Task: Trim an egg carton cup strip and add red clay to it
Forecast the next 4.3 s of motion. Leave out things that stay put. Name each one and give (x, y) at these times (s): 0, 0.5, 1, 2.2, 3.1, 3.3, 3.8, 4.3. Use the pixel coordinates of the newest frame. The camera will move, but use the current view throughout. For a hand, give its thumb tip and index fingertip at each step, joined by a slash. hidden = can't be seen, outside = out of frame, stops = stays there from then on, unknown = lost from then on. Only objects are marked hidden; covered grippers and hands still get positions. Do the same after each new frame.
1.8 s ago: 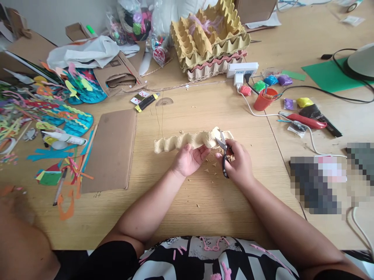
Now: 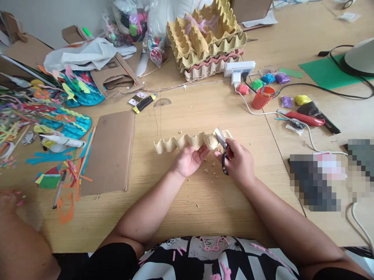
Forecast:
yellow egg carton cup strip: (187, 142) (186, 141) (185, 142) (185, 138) (190, 138) (190, 142) (182, 141) (174, 138)
black-handled scissors: (225, 149) (225, 149) (225, 148) (225, 149) (236, 144) (238, 142) (231, 145) (219, 148)
left hand: (195, 144)/(200, 133) (194, 144)/(198, 133) (196, 147)/(198, 130) (188, 136)/(198, 132) (193, 135)/(206, 140) (205, 147)/(208, 143) (198, 139)/(201, 142) (191, 139)/(192, 145)
right hand: (214, 149)/(220, 145) (214, 150)/(218, 145) (214, 150)/(220, 144) (213, 152)/(218, 146) (219, 148)/(224, 140) (224, 144)/(229, 138) (218, 145)/(224, 140) (214, 153)/(215, 143)

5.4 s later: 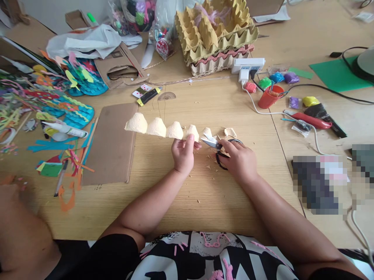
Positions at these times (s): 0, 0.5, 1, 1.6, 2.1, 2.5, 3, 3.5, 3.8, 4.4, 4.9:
yellow egg carton cup strip: (174, 131) (173, 130) (173, 130) (169, 130) stops
left hand: (192, 133)/(192, 138) (191, 133)/(190, 138) (191, 132)/(190, 138) (186, 129)/(187, 134) stops

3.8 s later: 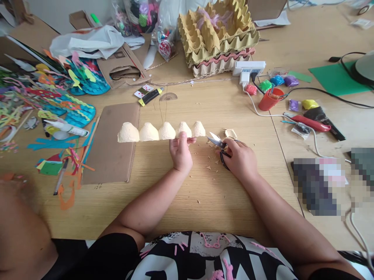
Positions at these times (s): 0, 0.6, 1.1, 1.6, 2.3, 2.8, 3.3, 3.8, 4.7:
yellow egg carton cup strip: (166, 131) (167, 131) (169, 131) (168, 131) (165, 131) (190, 130) (193, 137) (189, 140) (190, 139)
black-handled scissors: (223, 146) (222, 146) (224, 145) (224, 145) (223, 146) (236, 144) (231, 148) stops
left hand: (184, 131)/(184, 134) (183, 131)/(183, 133) (185, 132)/(186, 135) (184, 132)/(185, 132) (183, 131)/(184, 132) (196, 130)/(202, 135) (207, 142)/(207, 143) (206, 143)/(202, 141) (207, 142)/(202, 142)
right hand: (220, 149)/(221, 144) (219, 150)/(221, 144) (220, 148)/(222, 143) (219, 149)/(221, 143) (220, 150)/(221, 146) (223, 146)/(228, 139) (232, 151)/(219, 149) (231, 149)/(219, 148) (229, 151)/(221, 154)

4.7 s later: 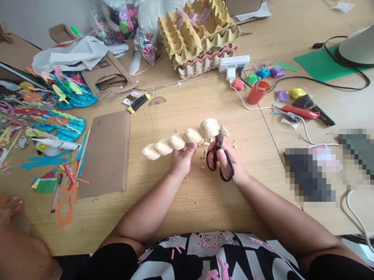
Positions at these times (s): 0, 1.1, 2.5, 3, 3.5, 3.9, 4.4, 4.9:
yellow egg carton cup strip: (179, 142) (180, 142) (182, 134) (186, 130) (205, 140) (217, 153) (207, 160) (178, 166)
black-handled scissors: (219, 146) (221, 147) (228, 140) (218, 150) (227, 141) (234, 139) (223, 147) (218, 147)
left hand: (196, 142)/(193, 143) (196, 144)/(194, 143) (195, 143)/(197, 139) (195, 141)/(193, 133) (209, 165)/(211, 139) (210, 166)/(216, 150) (199, 150)/(202, 135) (188, 136)/(199, 143)
right hand: (217, 149)/(212, 153) (220, 148)/(212, 152) (216, 143)/(218, 137) (202, 161)/(208, 153) (219, 142)/(217, 139) (220, 141)/(222, 137) (206, 156)/(212, 149) (210, 149)/(212, 142)

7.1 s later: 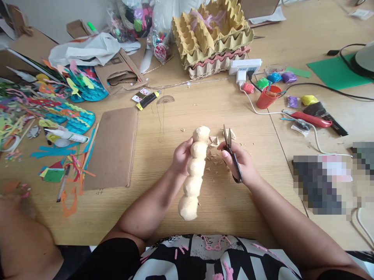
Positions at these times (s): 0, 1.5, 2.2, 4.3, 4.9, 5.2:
yellow egg carton cup strip: (196, 169) (198, 175) (201, 177) (216, 178) (221, 174) (212, 165)
black-handled scissors: (230, 151) (223, 151) (224, 151) hidden (241, 143) (244, 146)
left hand: (194, 137)/(198, 137) (192, 136)/(201, 145) (194, 141)/(208, 150) (213, 149)/(217, 146) (217, 154)/(219, 140) (220, 169)/(215, 136)
right hand: (220, 151)/(219, 152) (216, 150)/(219, 144) (215, 151)/(220, 145) unknown

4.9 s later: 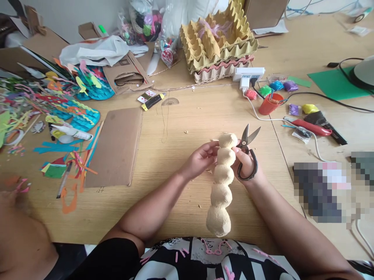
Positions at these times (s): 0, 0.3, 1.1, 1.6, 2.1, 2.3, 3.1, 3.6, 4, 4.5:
yellow egg carton cup strip: (223, 177) (214, 167) (194, 146) (190, 140) (189, 141) (189, 141) (189, 140) (189, 142) (191, 142) (193, 138)
black-handled scissors: (244, 147) (247, 150) (245, 148) (229, 153) (225, 154) (223, 155) (225, 154) (232, 153) (230, 155) (226, 156)
left hand: (220, 157)/(222, 143) (223, 171)/(218, 139) (206, 147)/(214, 136) (194, 135)/(202, 131) (190, 136)/(198, 129) (191, 136)/(199, 130) (190, 135)/(201, 131) (197, 143)/(202, 130) (200, 146)/(205, 134) (197, 143)/(204, 132)
right hand: (233, 146)/(231, 144) (234, 146)/(235, 145) (231, 147)/(234, 145) (216, 155)/(224, 144) (217, 160)/(221, 150) (216, 160)/(219, 150) (219, 155)/(220, 148) (221, 152)/(226, 146) (217, 156)/(222, 149) (218, 156)/(221, 149)

